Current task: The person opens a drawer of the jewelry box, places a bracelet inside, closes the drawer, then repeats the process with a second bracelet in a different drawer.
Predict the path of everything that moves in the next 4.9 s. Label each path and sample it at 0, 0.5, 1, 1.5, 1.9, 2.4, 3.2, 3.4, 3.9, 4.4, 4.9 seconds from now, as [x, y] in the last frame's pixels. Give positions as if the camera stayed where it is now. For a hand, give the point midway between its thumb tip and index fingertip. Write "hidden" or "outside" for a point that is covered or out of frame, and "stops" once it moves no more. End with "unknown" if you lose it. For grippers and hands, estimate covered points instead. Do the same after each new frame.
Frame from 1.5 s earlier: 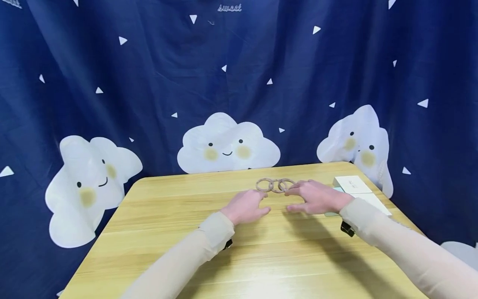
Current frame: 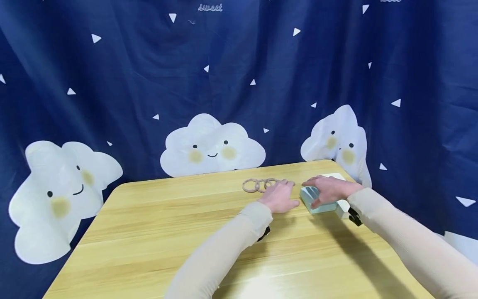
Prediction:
mint green jewelry box: [318, 200] [319, 199] [321, 198] [321, 199] [322, 199] [319, 200] [305, 201] [301, 202] [292, 203] [280, 204] [266, 208]
left hand: [296, 193] [306, 194] [313, 197] [313, 198] [313, 199] [310, 199] [297, 199] [294, 198] [284, 198] [273, 198] [259, 202]
right hand: [306, 197] [312, 197] [315, 197] [316, 198] [316, 198] [314, 198] [301, 198] [297, 199] [287, 200] [274, 199] [261, 203]

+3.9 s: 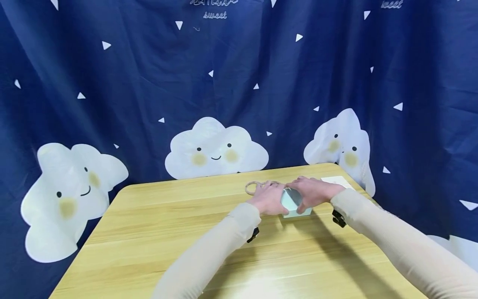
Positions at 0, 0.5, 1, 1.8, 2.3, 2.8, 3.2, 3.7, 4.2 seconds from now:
mint green jewelry box: [294, 203] [282, 204] [268, 207] [246, 212] [237, 215] [229, 218] [224, 220] stops
left hand: [287, 200] [276, 199] [261, 204] [239, 212] [231, 215] [222, 217] [218, 219] [216, 222] [215, 222]
right hand: [290, 202] [277, 201] [264, 205] [242, 210] [234, 213] [226, 217] [221, 220] [221, 221] [226, 219]

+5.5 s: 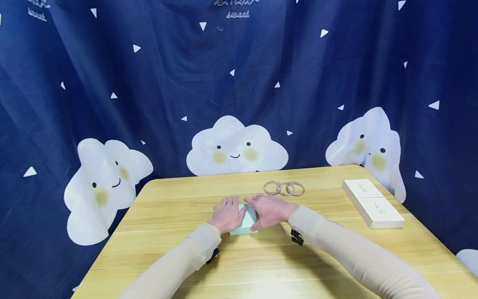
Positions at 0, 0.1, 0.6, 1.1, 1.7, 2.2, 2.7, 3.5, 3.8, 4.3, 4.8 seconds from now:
right hand: [246, 215] [246, 215] [245, 215] [250, 211] [259, 219] [255, 221] [257, 221] [265, 219] [270, 218] [278, 217] [275, 217]

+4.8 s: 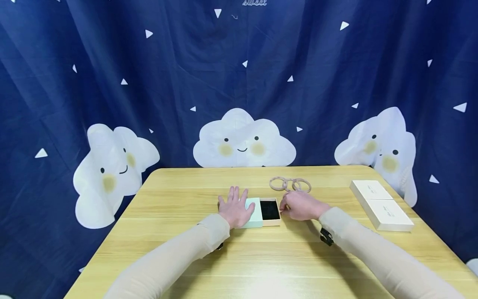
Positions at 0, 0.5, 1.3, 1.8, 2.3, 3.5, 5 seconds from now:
pinkish-brown bracelet: [278, 184] [278, 184] [278, 184] [276, 184] [275, 183] [278, 187] [271, 207]
right hand: [282, 214] [277, 195] [270, 183] [271, 184] [273, 185] [275, 188] [268, 209]

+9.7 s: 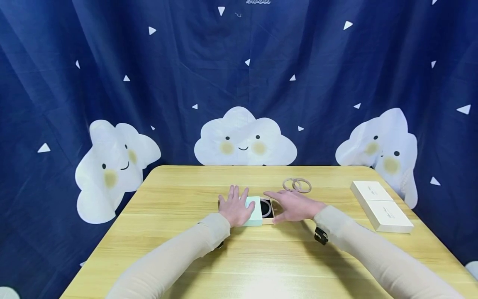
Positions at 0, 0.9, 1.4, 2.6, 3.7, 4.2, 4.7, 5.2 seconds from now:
right hand: [267, 208] [262, 208] [260, 208] [257, 206] [259, 205] [260, 205] [255, 207] [251, 209]

